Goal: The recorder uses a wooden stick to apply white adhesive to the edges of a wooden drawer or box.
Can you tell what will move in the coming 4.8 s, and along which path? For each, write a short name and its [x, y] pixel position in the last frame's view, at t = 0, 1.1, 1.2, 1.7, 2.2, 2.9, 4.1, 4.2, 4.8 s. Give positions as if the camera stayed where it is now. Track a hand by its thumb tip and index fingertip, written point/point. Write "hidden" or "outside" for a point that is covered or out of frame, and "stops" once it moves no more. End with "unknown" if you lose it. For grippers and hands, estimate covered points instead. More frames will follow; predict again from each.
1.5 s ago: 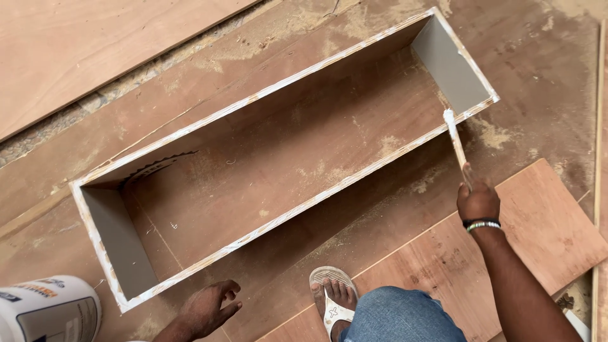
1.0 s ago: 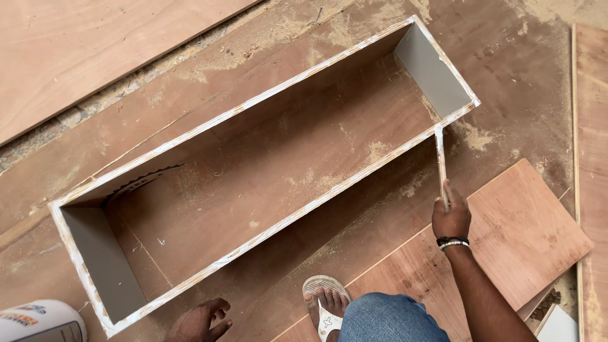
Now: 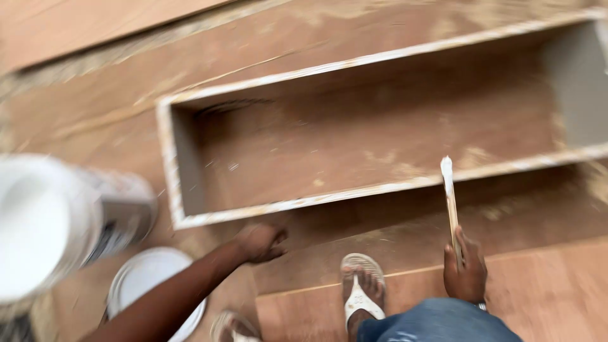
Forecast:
wooden glue stick with white tip: [452, 213] outside outside [37, 217] [4, 236] stops
rectangular plywood box panel: [508, 294] [508, 294] [508, 294] [508, 294] [508, 294] [508, 294] [459, 295] [476, 295] [567, 290]
left hand: [282, 253]/[282, 237] outside outside outside outside [305, 264]/[307, 247] [311, 254]/[314, 244] [317, 245]/[319, 236] [369, 339]/[383, 289]
right hand: [448, 248]/[459, 229] [219, 253]/[214, 235] [217, 251]/[212, 235] [266, 229]/[268, 217] [288, 242]/[292, 224] outside [381, 341]/outside [407, 340]/outside [470, 282]/[494, 301]

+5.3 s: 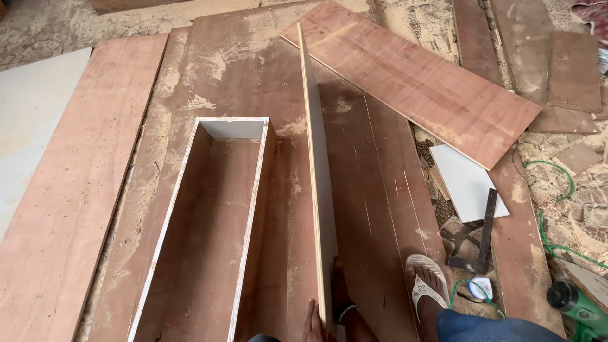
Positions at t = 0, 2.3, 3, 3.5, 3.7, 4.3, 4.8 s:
rectangular plywood box panel: [318, 181] [202, 281] [190, 295] [173, 306] [198, 257] [213, 269] [213, 269]
left hand: [329, 330]/[312, 305] outside outside outside outside outside outside

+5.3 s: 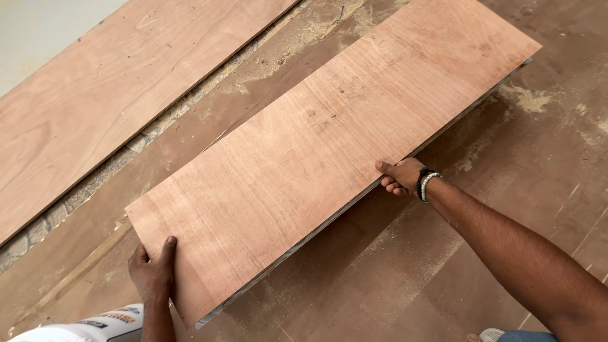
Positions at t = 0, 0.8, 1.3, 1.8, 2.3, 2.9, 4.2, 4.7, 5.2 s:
rectangular plywood box panel: [333, 143] [339, 140] [294, 163] [240, 204] [263, 200] [280, 186] [260, 227] hidden hidden
left hand: [171, 239]/[160, 243] [170, 244]/[159, 247] [196, 288]/[160, 279] [213, 311]/[185, 289] [238, 303]/[214, 281] [262, 288]/[239, 265] [273, 276]/[255, 258] [291, 271]/[276, 258] outside/[279, 319]
right hand: [377, 163]/[387, 179] [376, 171]/[387, 188] [382, 172]/[391, 175] [222, 155]/[224, 133] [261, 146]/[270, 140] [279, 138]/[291, 134] unknown

